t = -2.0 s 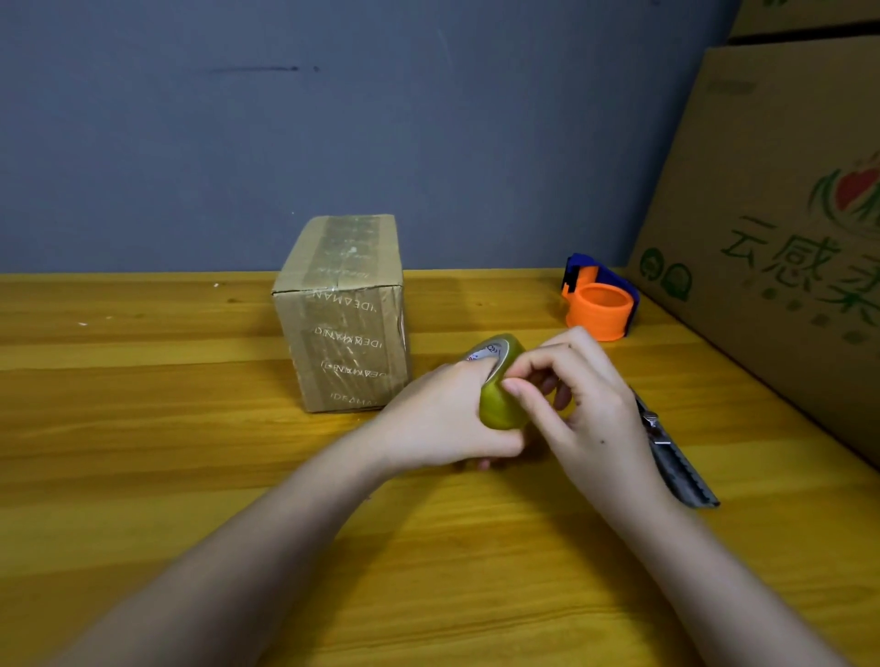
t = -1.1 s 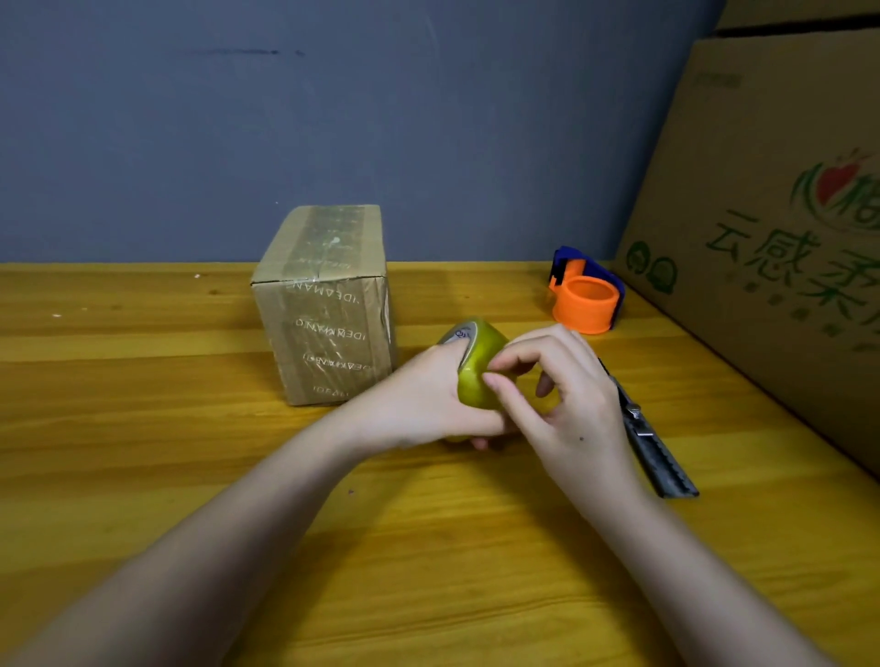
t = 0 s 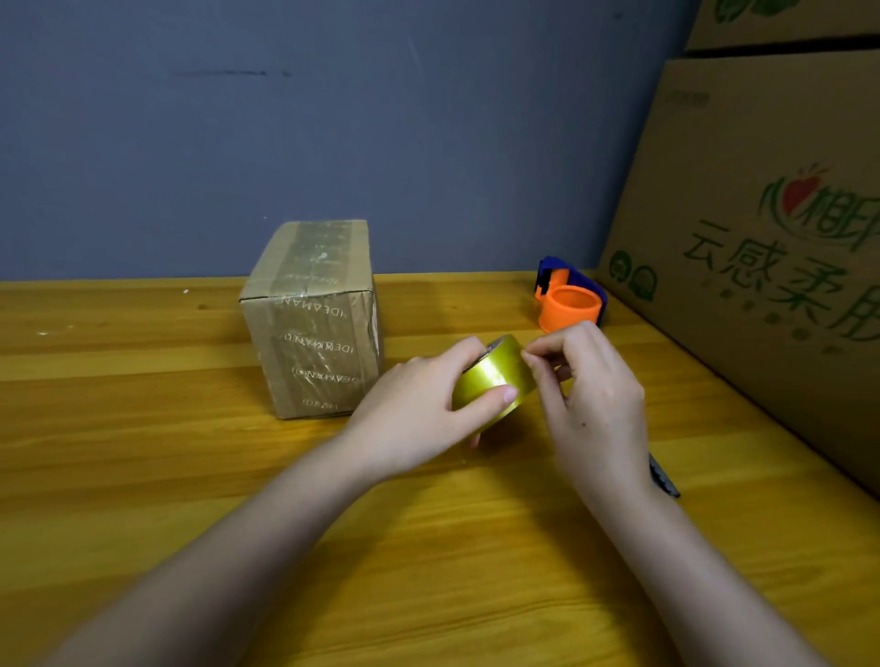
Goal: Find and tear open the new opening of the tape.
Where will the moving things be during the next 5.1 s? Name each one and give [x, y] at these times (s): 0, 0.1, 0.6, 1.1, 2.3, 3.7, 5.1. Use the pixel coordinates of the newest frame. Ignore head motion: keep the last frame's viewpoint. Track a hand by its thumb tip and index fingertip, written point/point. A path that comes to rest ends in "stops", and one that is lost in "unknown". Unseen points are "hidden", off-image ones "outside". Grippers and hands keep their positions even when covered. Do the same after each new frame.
yellowish roll of clear packing tape: [490, 384] [488, 382] [473, 373] [473, 378] [486, 377] [446, 382] [446, 455]
left hand: [519, 388]/[493, 384] [519, 389]/[493, 375] [505, 378]/[478, 365] [507, 388]/[481, 355] [520, 393]/[494, 367] [495, 394]/[473, 365] [437, 268]/[429, 253]
right hand: [529, 356]/[534, 357] [529, 357]/[534, 357] [511, 359]/[512, 354] [517, 359]/[523, 337] [528, 342]/[532, 353] [505, 242]/[530, 256] [439, 231]/[458, 234]

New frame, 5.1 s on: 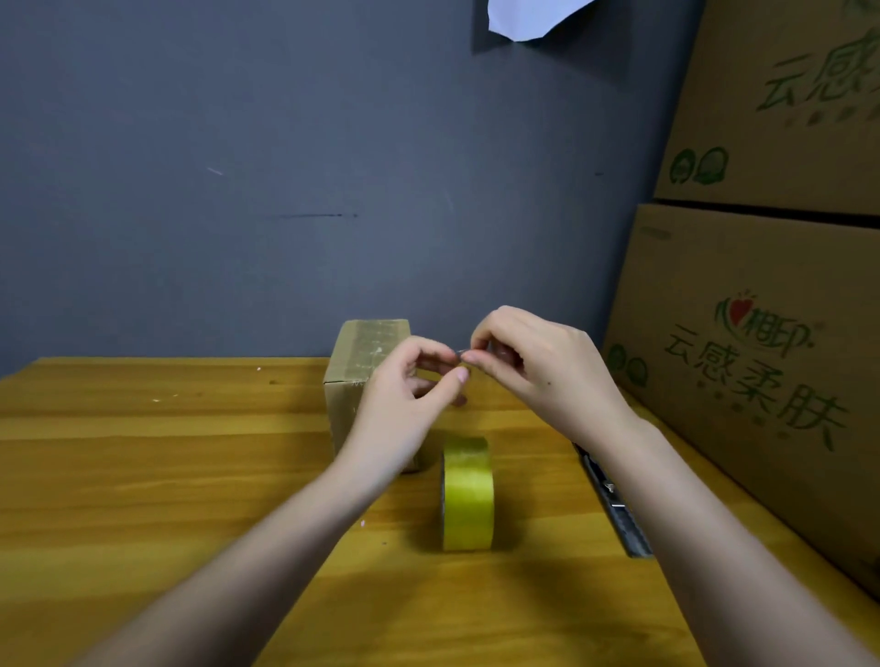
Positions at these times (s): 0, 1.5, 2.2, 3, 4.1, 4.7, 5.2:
yellowish roll of clear packing tape: [467, 494] [463, 510] [461, 505] [466, 508] [466, 514] [466, 520] [465, 511]
left hand: [464, 369]/[459, 361] [467, 364]/[466, 370] [462, 349]/[458, 380] [456, 352]/[463, 379] [458, 358]/[469, 384] [452, 365]/[453, 358] [462, 371]/[469, 372]
right hand: [466, 350]/[477, 349] [479, 361]/[492, 350] [491, 373]/[510, 362] [490, 388]/[487, 383] [488, 378]/[485, 375] [492, 381]/[492, 381] [490, 380]/[489, 382]

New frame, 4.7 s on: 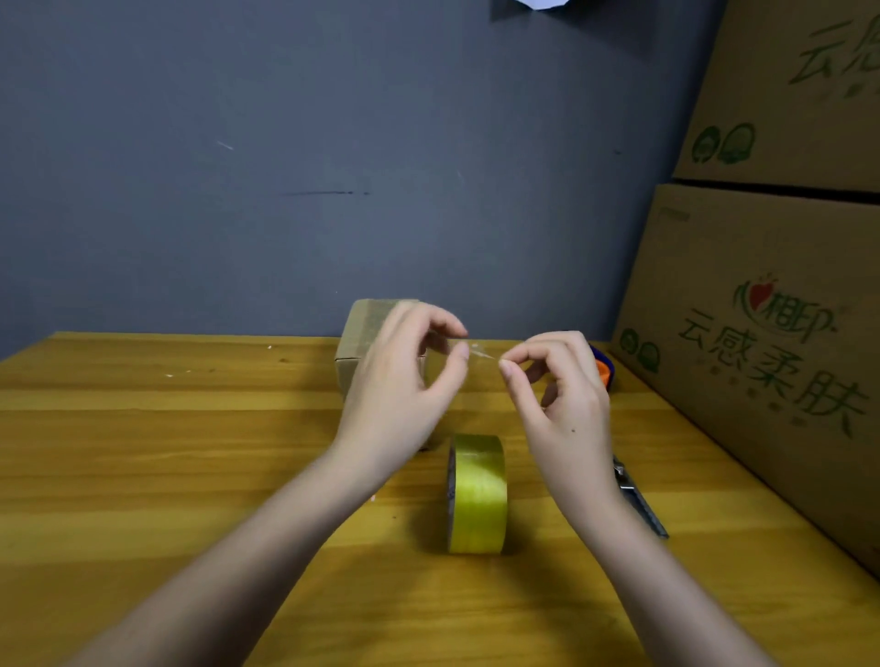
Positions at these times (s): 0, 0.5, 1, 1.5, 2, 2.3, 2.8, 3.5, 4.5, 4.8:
yellowish roll of clear packing tape: [477, 495] [476, 486] [476, 487] [476, 490] [476, 488] [477, 488] [477, 487] [467, 471] [451, 446] [447, 451]
left hand: [466, 341]/[467, 335] [476, 348]/[483, 349] [476, 347]/[483, 351] [477, 356]/[484, 354] [477, 352]/[483, 358] [476, 355]/[473, 359] [454, 367]/[448, 391] [490, 420]/[500, 453] [468, 435]/[463, 452] [472, 445]/[463, 463]
right hand: [505, 359]/[505, 359] [503, 358]/[503, 360] [487, 358]/[483, 357] [485, 355]/[483, 361] [498, 357]/[492, 360] [500, 357]/[494, 361] [490, 355]/[484, 356] [504, 344]/[501, 345] [481, 385]/[476, 390] [473, 397]/[466, 402]

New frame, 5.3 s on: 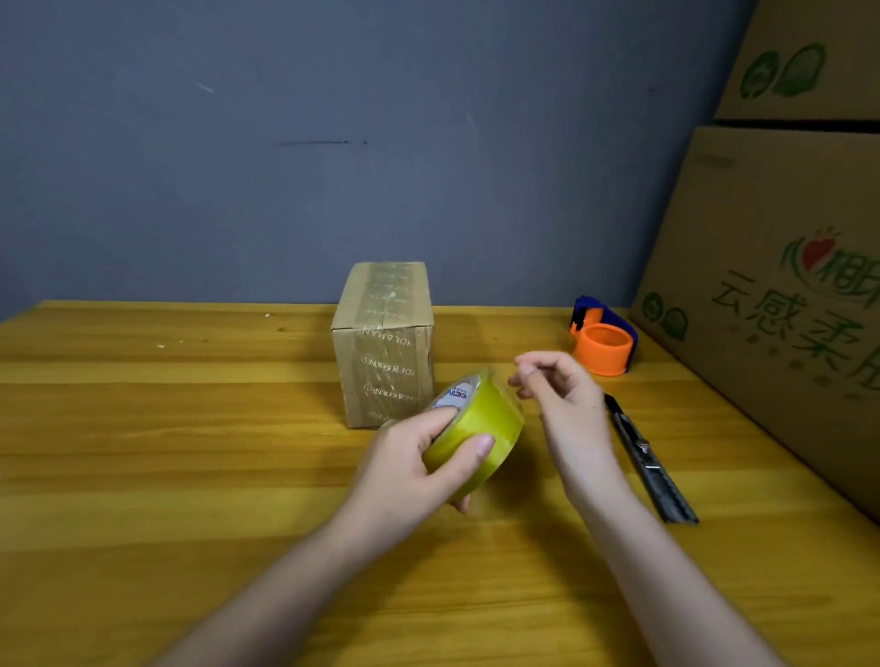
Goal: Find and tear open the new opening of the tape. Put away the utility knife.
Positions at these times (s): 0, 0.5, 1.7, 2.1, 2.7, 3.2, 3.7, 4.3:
yellowish roll of clear packing tape: [470, 436] [435, 429] [478, 465] [507, 375] [530, 336] [529, 349] stops
left hand: [490, 437]/[471, 459] [434, 427]/[482, 391] [490, 504]/[481, 490] [550, 379]/[535, 390] [555, 354]/[552, 338] [543, 360]/[545, 344] [565, 360]/[563, 335] [656, 454]/[679, 449]
right hand: [522, 364]/[513, 359] [432, 370]/[426, 355] [492, 352]/[459, 392] [545, 328]/[525, 336] [562, 319]/[563, 315] [570, 330]/[566, 327] [586, 319]/[587, 325] [635, 423]/[660, 448]

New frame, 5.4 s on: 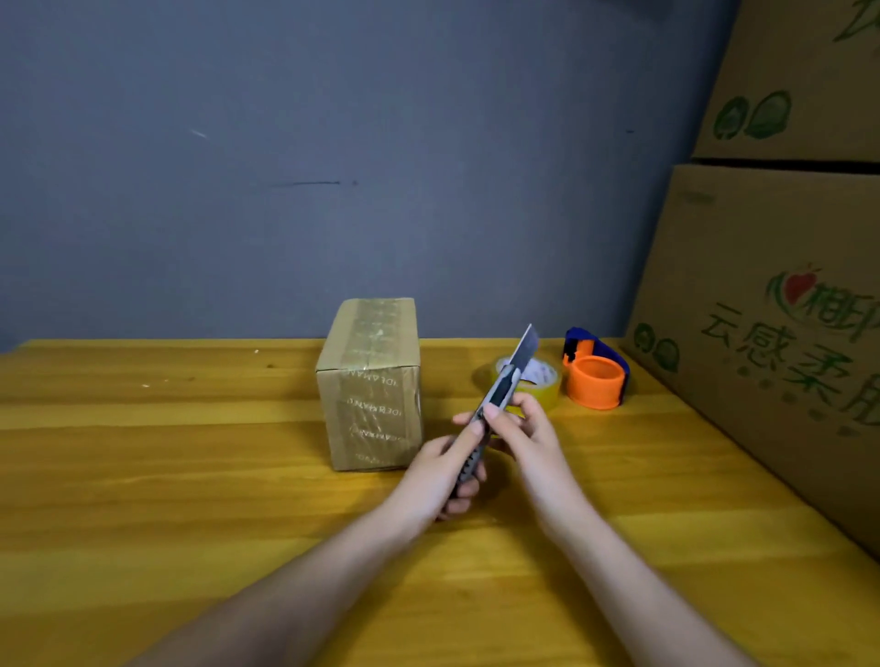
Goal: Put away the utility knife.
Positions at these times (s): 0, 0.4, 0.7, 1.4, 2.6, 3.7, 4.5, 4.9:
black and silver utility knife: [491, 413] [492, 422] [493, 424] [486, 435] [481, 436] [490, 424] [503, 411] [503, 417]
left hand: [481, 419]/[483, 464] [483, 437]/[485, 481] [489, 445]/[492, 480] [488, 461]/[509, 463] [488, 478]/[509, 458] [486, 457]/[503, 461] [508, 471]/[480, 420] [492, 461]/[479, 428]
right hand: [483, 404]/[481, 401] [483, 411]/[464, 422] [481, 416]/[462, 418] [470, 429]/[472, 389] [462, 449]/[455, 428] [471, 430]/[463, 409] [493, 421]/[493, 406] [500, 431]/[495, 415]

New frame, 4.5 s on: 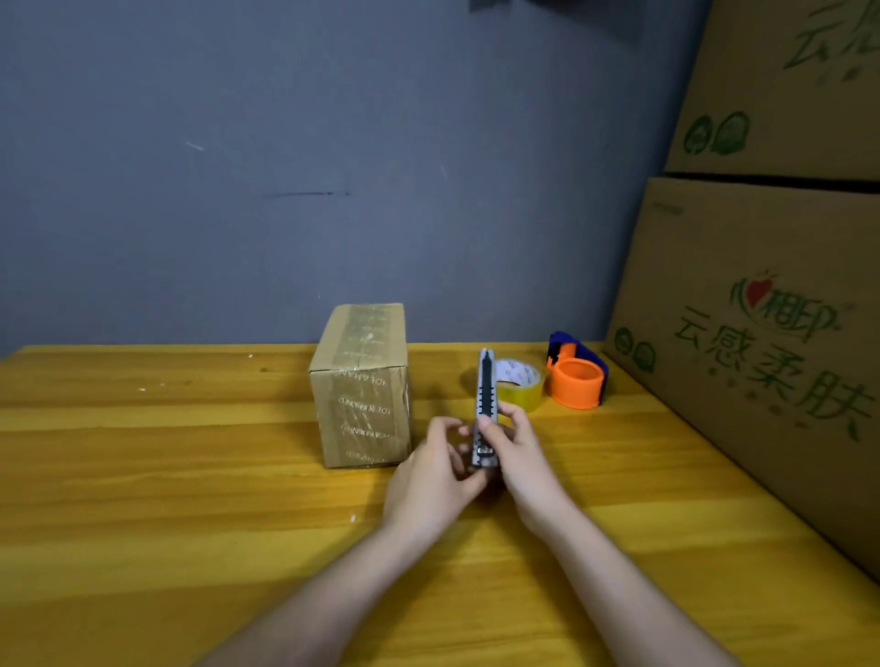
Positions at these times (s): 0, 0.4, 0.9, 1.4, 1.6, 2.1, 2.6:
black and silver utility knife: [485, 408] [485, 414] [477, 415] [472, 414] [464, 410] [457, 402] [458, 403]
left hand: [490, 464]/[464, 417] [475, 454]/[463, 424] [499, 474]/[476, 423] [466, 462]/[453, 414] [466, 443]/[452, 405] [465, 411]/[464, 399] [446, 413]/[451, 410]
right hand: [477, 418]/[477, 404] [483, 427]/[478, 412] [477, 432]/[459, 408] [460, 439]/[452, 414] [456, 424]/[447, 407] [455, 403]/[460, 396] [456, 403]/[460, 413]

